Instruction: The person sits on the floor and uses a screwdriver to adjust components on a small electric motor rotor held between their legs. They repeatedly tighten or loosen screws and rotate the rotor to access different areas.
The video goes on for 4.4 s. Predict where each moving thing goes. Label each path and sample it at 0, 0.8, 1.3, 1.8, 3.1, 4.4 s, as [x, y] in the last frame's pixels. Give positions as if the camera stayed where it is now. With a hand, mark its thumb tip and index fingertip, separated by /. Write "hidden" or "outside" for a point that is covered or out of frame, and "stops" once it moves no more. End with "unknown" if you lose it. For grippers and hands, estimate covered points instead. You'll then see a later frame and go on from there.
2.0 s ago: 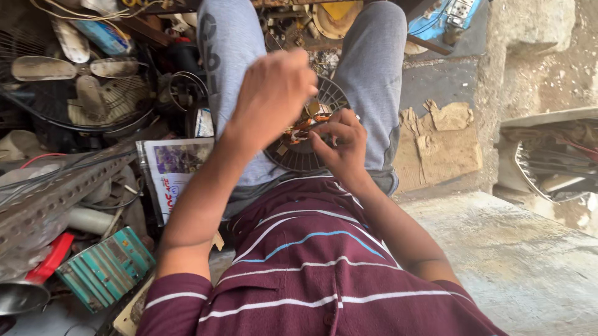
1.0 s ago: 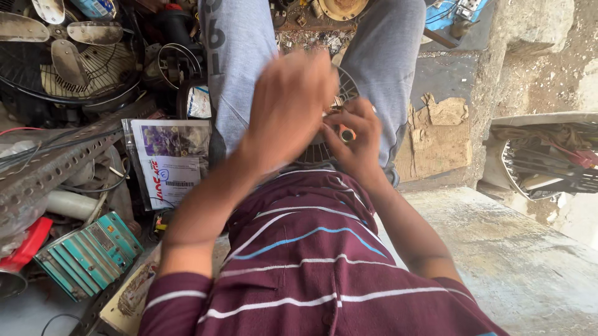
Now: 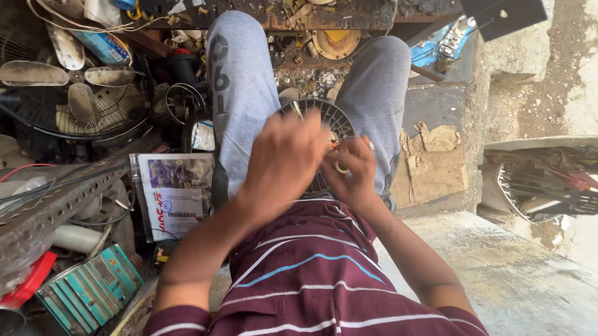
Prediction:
motor stator with copper coils: [333, 140] [311, 145] [310, 145] [308, 148] [324, 140] [307, 147]
left hand: [315, 140]/[311, 142] [302, 195]/[299, 195] [301, 96]/[292, 95] [317, 197]/[317, 193] [309, 167]/[310, 166] [305, 100]/[299, 101]
right hand: [319, 165]/[323, 157] [317, 184]/[311, 175] [332, 134]/[333, 127] [321, 174]/[318, 163] [313, 173]/[319, 165] [327, 140]/[333, 136]

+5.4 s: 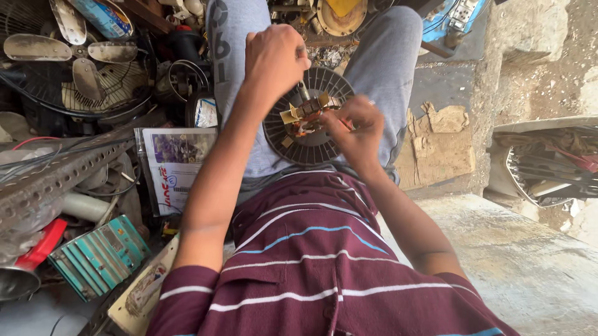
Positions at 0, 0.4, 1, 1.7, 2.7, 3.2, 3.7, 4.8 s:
thin copper wire: hidden hidden hidden [241, 116] [240, 116] [239, 116] [268, 152] hidden
left hand: [311, 59]/[305, 61] [298, 139]/[293, 136] [318, 77]/[314, 87] [309, 160]/[310, 157] [297, 79]/[284, 79] [308, 159]/[306, 162] [311, 66]/[292, 63] [321, 106]/[318, 111]
right hand: [324, 116]/[327, 114] [330, 81]/[311, 102] [319, 125]/[325, 122] [318, 142]/[315, 135] [327, 79]/[311, 98] [316, 153]/[313, 143] [331, 98]/[328, 92] [322, 127]/[329, 122]

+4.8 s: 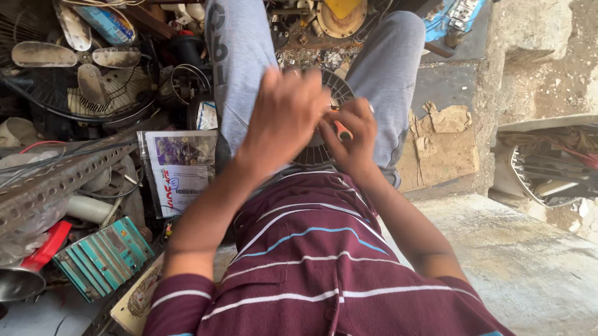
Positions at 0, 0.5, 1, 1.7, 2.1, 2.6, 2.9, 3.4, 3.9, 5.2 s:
motor stator with copper coils: hidden [310, 115] [313, 111] [309, 114] [329, 107] [308, 117] [309, 110] [309, 114] [306, 112] [313, 111]
left hand: [318, 103]/[315, 108] [281, 103]/[280, 110] [300, 144]/[303, 144] [306, 150]/[305, 149] [314, 123]/[313, 126] [278, 94]/[273, 99] [311, 156]/[310, 147] [302, 64]/[290, 65] [310, 160]/[310, 142] [309, 141]/[311, 140]
right hand: [321, 124]/[327, 119] [326, 67]/[308, 96] [316, 143]/[317, 134] [330, 91]/[320, 94] [318, 130]/[324, 123] [327, 72]/[314, 98] [320, 140]/[315, 134] [332, 106]/[332, 104] [324, 128]/[324, 114] [318, 139]/[322, 129]

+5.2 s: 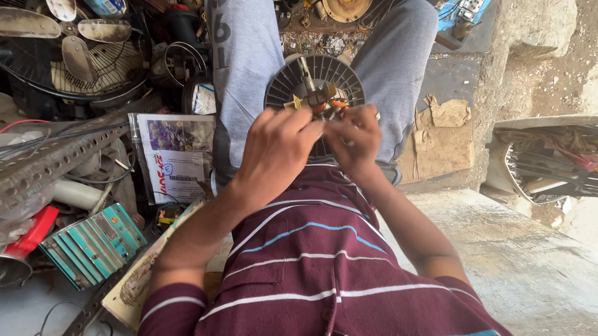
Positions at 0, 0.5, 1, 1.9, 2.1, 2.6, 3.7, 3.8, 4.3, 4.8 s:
left hand: [311, 133]/[314, 132] [292, 62]/[280, 64] [306, 139]/[305, 141] [311, 145]/[308, 141] [305, 142]/[307, 139] [295, 47]/[291, 50] [307, 154]/[305, 151] [310, 147]/[306, 147] [303, 56]/[293, 56] [307, 148]/[307, 139]
right hand: [320, 130]/[325, 120] [338, 68]/[313, 88] [317, 135]/[318, 126] [326, 121]/[329, 108] [316, 141]/[319, 130] [337, 79]/[329, 78] [312, 140]/[308, 129] [314, 137]/[316, 128] [341, 74]/[326, 80] [320, 139]/[311, 126]

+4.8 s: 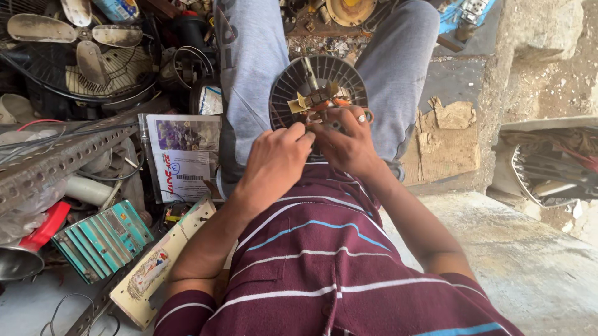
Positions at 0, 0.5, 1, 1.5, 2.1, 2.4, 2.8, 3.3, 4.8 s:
motor stator with copper coils: [315, 101] [318, 104] [316, 103] [313, 102] [314, 108] [316, 103] [319, 118] stops
round black ribbed stand with metal shaft: [318, 99] [318, 99] [318, 99] [318, 99] [318, 99] [318, 99] [308, 110] [320, 127] [320, 127]
thin copper wire: [248, 107] [248, 108] [248, 109] [249, 96] [236, 76] [236, 68] [231, 89] [240, 93] hidden
left hand: [311, 149]/[311, 140] [315, 53]/[305, 53] [318, 148]/[318, 135] [318, 137]/[315, 134] [308, 130]/[304, 131] [307, 122]/[307, 119] [309, 140]/[303, 147] [310, 162]/[300, 167] [301, 116]/[295, 113]
right hand: [323, 140]/[315, 128] [341, 99]/[346, 95] [343, 84]/[334, 78] [326, 109]/[319, 104] [335, 97]/[326, 95] [340, 88]/[332, 80] [321, 70]/[312, 60] [334, 129]/[324, 117] [344, 77]/[319, 104]

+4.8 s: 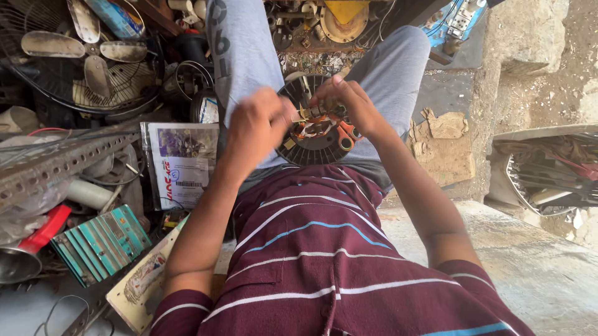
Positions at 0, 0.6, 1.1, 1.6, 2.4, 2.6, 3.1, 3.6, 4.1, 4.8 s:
motor stator with copper coils: [316, 118] [335, 116] [314, 119] [337, 116] [317, 116] [332, 115] [313, 118] [328, 112] [313, 119] [324, 115]
left hand: [296, 113]/[290, 111] [335, 93]/[327, 100] [294, 110]/[287, 112] [323, 120]/[319, 123] [316, 162]/[310, 160] [322, 131]/[321, 129] [293, 85]/[282, 88] [320, 140]/[316, 144] [296, 84]/[283, 90] [337, 62]/[331, 69]
right hand: [336, 77]/[314, 104] [328, 130]/[331, 127] [338, 79]/[316, 104] [323, 139]/[328, 133] [325, 143]/[324, 128] [322, 141]/[327, 134] [334, 75]/[315, 102] [322, 145]/[326, 138] [333, 80]/[315, 105] [321, 129]/[329, 128]

